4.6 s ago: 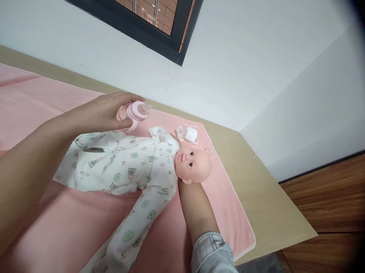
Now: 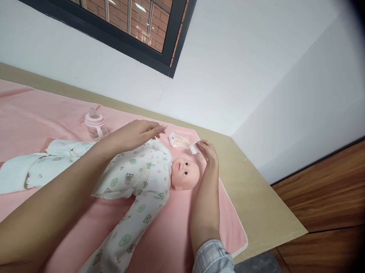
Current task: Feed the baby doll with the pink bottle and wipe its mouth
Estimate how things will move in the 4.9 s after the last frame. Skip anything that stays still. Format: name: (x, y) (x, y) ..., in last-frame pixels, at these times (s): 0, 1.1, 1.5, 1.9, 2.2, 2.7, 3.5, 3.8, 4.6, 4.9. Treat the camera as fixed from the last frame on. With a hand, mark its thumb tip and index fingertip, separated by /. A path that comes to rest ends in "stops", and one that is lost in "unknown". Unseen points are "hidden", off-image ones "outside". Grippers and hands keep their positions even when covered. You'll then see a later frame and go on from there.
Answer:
white wipe: (194, 148) (169, 164) (166, 158) (168, 151) (167, 149) (171, 166) (172, 167) (172, 165) (176, 160) (178, 163)
left hand: (165, 128)/(163, 136) (166, 161)/(173, 153) (164, 160)/(167, 160) (171, 151)/(173, 149) (172, 147)/(169, 149) (174, 165)/(169, 167) (172, 165)/(174, 168) (172, 162)/(175, 163) (172, 156)/(179, 158) (173, 158)/(181, 164)
right hand: (198, 143)/(201, 142) (181, 159)/(187, 148) (180, 154)/(180, 143) (174, 147)/(174, 135) (184, 145)/(185, 130) (185, 151)/(184, 147) (185, 147)/(185, 147) stops

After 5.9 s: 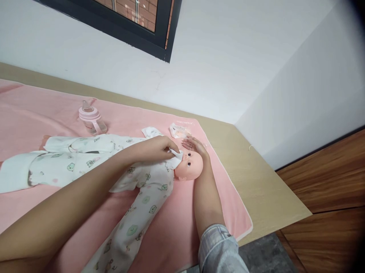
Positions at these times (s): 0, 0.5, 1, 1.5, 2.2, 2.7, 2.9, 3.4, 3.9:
white wipe: (175, 159) (176, 158) (174, 155) (176, 153) (179, 148) (181, 151) (181, 149) (164, 130) (164, 128)
left hand: (173, 155)/(178, 159) (177, 158)/(180, 159) (177, 156)/(178, 158) (176, 152)/(180, 150) (175, 150)/(183, 152) (176, 154)/(185, 156) (177, 151)/(184, 154) (170, 133)/(171, 133) (162, 129)/(164, 128)
right hand: (188, 139)/(188, 136) (188, 138)/(188, 137) (188, 139)/(188, 137) (188, 139)/(188, 136) (189, 139)/(188, 137) (188, 139)/(188, 137) (189, 139)/(188, 137) (196, 128)/(191, 130) (177, 131)/(171, 132)

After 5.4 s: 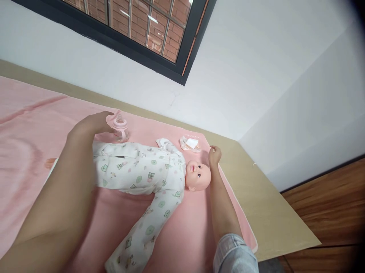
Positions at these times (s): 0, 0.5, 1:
pink baby bottle: (119, 127) (121, 129) (141, 118)
clear bottle cap: hidden (209, 159) (220, 144)
left hand: (124, 132)/(117, 118) (124, 134)/(121, 123) (146, 122)/(139, 103)
right hand: (212, 149)/(209, 146) (207, 159)/(216, 155) (215, 143)/(222, 140)

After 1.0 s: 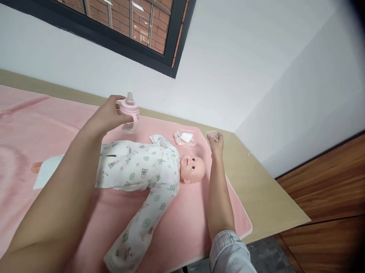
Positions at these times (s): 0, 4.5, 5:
pink baby bottle: (129, 114) (206, 143) (206, 144)
clear bottle cap: (214, 136) (200, 149) (200, 149)
right hand: (208, 135)/(215, 132) (204, 143)/(212, 133) (203, 143)/(213, 134)

